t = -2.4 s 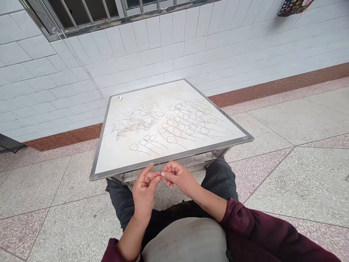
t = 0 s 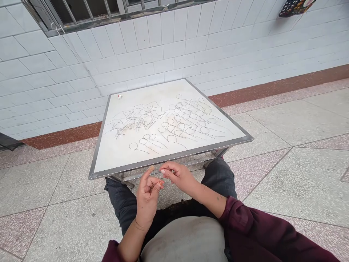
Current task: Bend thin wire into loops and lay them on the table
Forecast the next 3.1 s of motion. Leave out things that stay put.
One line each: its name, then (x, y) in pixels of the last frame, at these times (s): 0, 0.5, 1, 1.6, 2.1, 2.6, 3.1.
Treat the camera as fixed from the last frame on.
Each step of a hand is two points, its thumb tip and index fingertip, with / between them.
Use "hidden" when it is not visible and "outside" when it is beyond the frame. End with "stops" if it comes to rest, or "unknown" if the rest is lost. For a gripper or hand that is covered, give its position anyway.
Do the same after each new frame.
thin wire loop with tail: (158, 174) (156, 171) (156, 173) (155, 172) (119, 154) (120, 154) (128, 154)
left hand: (160, 182)/(153, 168) (154, 179)/(144, 167) (153, 179)/(144, 167) (154, 179)/(146, 168) (116, 155)/(112, 153) (116, 150)/(113, 150) (114, 156)/(111, 154)
right hand: (162, 171)/(160, 173) (167, 163)/(161, 165) (161, 172)/(160, 170) (161, 167)/(156, 167) (171, 185)/(170, 187) (175, 192)/(175, 196) (177, 197)/(177, 199)

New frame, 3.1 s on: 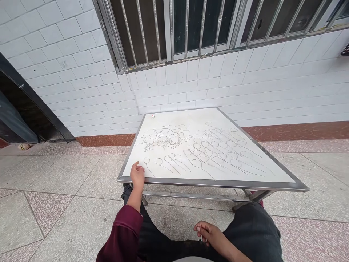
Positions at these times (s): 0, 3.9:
left hand: (141, 164)/(139, 162) (157, 146)/(155, 144)

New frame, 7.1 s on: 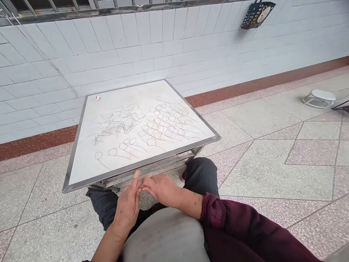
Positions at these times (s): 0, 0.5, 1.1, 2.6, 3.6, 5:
left hand: (139, 191)/(137, 173) (139, 195)/(133, 177) (145, 192)/(137, 175) (146, 193)/(139, 175) (137, 200)/(141, 189) (137, 187)/(124, 174)
right hand: (143, 190)/(145, 187) (148, 189)/(149, 191) (145, 185)/(144, 190) (144, 188)/(149, 193) (150, 173)/(151, 179) (146, 178)/(148, 181)

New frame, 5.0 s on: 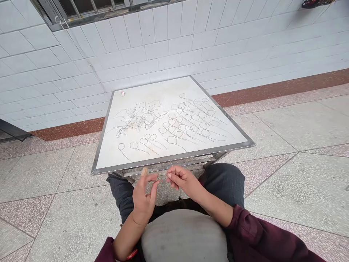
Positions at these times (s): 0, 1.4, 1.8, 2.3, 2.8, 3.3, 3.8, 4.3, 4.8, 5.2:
thin wire piece: (162, 178) (159, 181) (157, 182) (159, 186) (162, 179) (163, 178) (163, 176) (163, 176) (163, 178) (159, 179)
left hand: (156, 181)/(146, 167) (154, 177)/(143, 166) (152, 178)/(142, 167) (151, 180)/(141, 169) (162, 188)/(155, 172) (164, 187)/(158, 173) (164, 187)/(158, 173) (161, 187)/(155, 173) (164, 189)/(159, 176) (159, 185)/(151, 172)
right hand: (167, 174)/(168, 178) (163, 184)/(162, 188) (162, 191)/(160, 195) (162, 194)/(163, 199) (166, 179)/(164, 176) (168, 174)/(166, 175) (170, 172)/(166, 172) (172, 170)/(168, 169) (170, 174)/(165, 174) (165, 180)/(165, 179)

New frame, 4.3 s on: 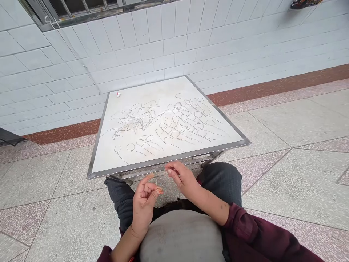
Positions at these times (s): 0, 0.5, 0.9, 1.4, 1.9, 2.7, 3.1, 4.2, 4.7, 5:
left hand: (158, 189)/(152, 175) (162, 191)/(156, 178) (156, 188)/(147, 175) (158, 189)/(149, 173) (160, 189)/(152, 174) (156, 187)/(145, 172) (151, 185)/(139, 173) (159, 187)/(147, 171) (158, 187)/(149, 172) (162, 189)/(154, 173)
right hand: (169, 172)/(165, 170) (167, 176)/(162, 176) (162, 182)/(162, 181) (160, 183)/(162, 183) (160, 183)/(162, 182) (159, 188)/(159, 183) (160, 187)/(160, 191) (162, 177)/(160, 176) (166, 175)/(164, 173) (163, 177)/(162, 176)

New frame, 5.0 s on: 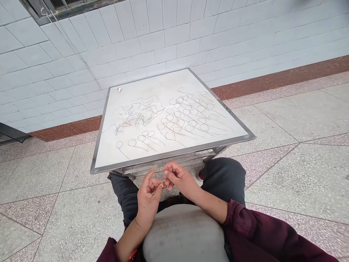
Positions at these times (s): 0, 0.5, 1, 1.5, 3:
thin wire piece: (162, 176) (162, 176) (158, 176) (155, 182) (103, 160)
left hand: (163, 184)/(155, 168) (162, 185)/(156, 169) (155, 179)/(148, 167) (148, 179)/(140, 167) (104, 160)/(101, 157)
right hand: (164, 172)/(163, 171) (163, 173)/(164, 171) (164, 174)/(161, 173) (161, 184)/(160, 189) (189, 183)/(190, 187)

